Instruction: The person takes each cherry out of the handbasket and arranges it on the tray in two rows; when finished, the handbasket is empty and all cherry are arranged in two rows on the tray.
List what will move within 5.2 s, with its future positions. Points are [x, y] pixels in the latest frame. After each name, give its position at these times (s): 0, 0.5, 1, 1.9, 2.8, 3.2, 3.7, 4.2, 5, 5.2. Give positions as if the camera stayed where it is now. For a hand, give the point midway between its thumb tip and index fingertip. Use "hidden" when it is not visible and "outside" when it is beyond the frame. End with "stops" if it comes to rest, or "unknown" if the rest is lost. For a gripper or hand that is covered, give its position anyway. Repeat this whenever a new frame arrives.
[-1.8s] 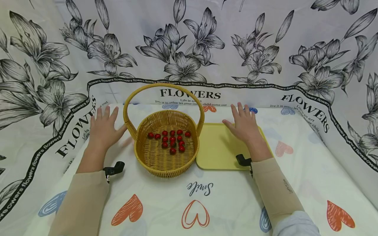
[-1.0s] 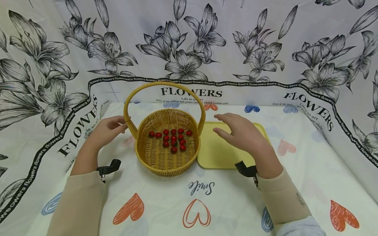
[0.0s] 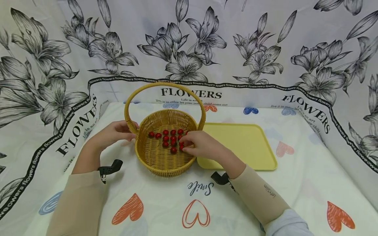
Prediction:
red cherry: [174, 150] [173, 150] [170, 149] [192, 126] [207, 117] hidden hidden hidden hidden hidden
right hand: [177, 147] [169, 150] [165, 152] [189, 130] [203, 119] [199, 126] [199, 129] [203, 121] [208, 109] [206, 113]

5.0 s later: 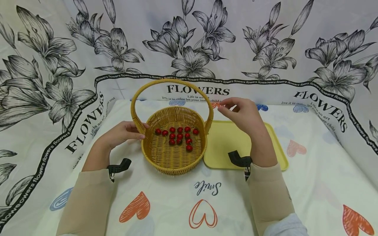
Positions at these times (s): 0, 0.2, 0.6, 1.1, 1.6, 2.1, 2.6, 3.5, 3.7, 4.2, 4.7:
red cherry: [189, 141] [189, 141] [189, 141] hidden hidden hidden [184, 133] [225, 107] [227, 107] [217, 119] [216, 123]
right hand: [216, 107] [214, 111] [192, 129] [178, 136] [185, 140] [185, 142] [178, 134] [219, 109] [222, 107] [213, 119] [213, 124]

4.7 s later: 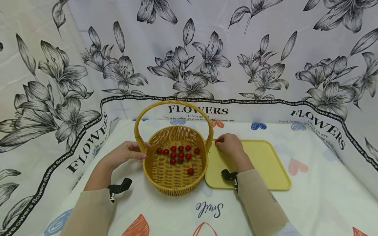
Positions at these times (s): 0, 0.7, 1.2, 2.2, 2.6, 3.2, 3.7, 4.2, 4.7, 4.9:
red cherry: [191, 171] [191, 171] [191, 171] [186, 161] [183, 156] [219, 123] [229, 124] [228, 139] [229, 141] [229, 142]
right hand: [213, 143] [215, 125] [207, 126] [184, 171] [178, 161] [212, 125] [224, 125] [224, 140] stops

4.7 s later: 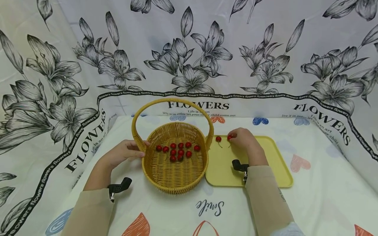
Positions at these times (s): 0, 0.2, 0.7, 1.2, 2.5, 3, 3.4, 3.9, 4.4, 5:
red cherry: [188, 154] [188, 154] [188, 154] [188, 154] [188, 154] [186, 152] [185, 151] [183, 149] [188, 139] [219, 121]
right hand: [226, 138] [226, 138] [227, 131] [224, 121] [178, 149] [179, 152] [185, 158] [177, 150] [183, 141] [216, 121]

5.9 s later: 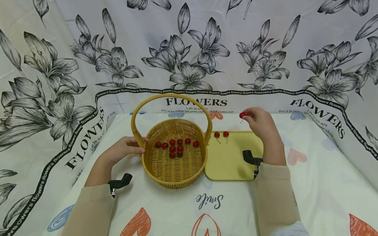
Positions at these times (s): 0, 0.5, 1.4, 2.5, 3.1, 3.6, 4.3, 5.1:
red cherry: [243, 115] [238, 126] [234, 134] stops
red cherry: [180, 153] [180, 153] [180, 153] [180, 153] [180, 153] [180, 153] [181, 156] [183, 146]
right hand: [240, 115] [235, 126] [232, 132] [223, 113] [197, 132] [172, 147] [174, 159] [174, 153]

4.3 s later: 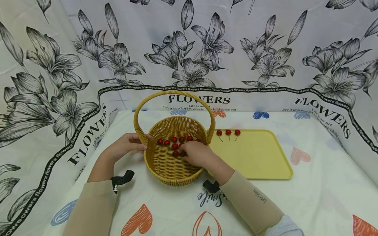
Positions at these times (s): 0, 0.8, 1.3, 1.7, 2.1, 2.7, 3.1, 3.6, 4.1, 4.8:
red cherry: [182, 153] [184, 143] [200, 130] [223, 120] [245, 110] [254, 117] [251, 126] [248, 131] stops
right hand: [176, 156] [176, 150] [193, 133] [219, 115] [238, 111] [248, 118] [245, 127] [242, 131] [245, 125] [237, 109]

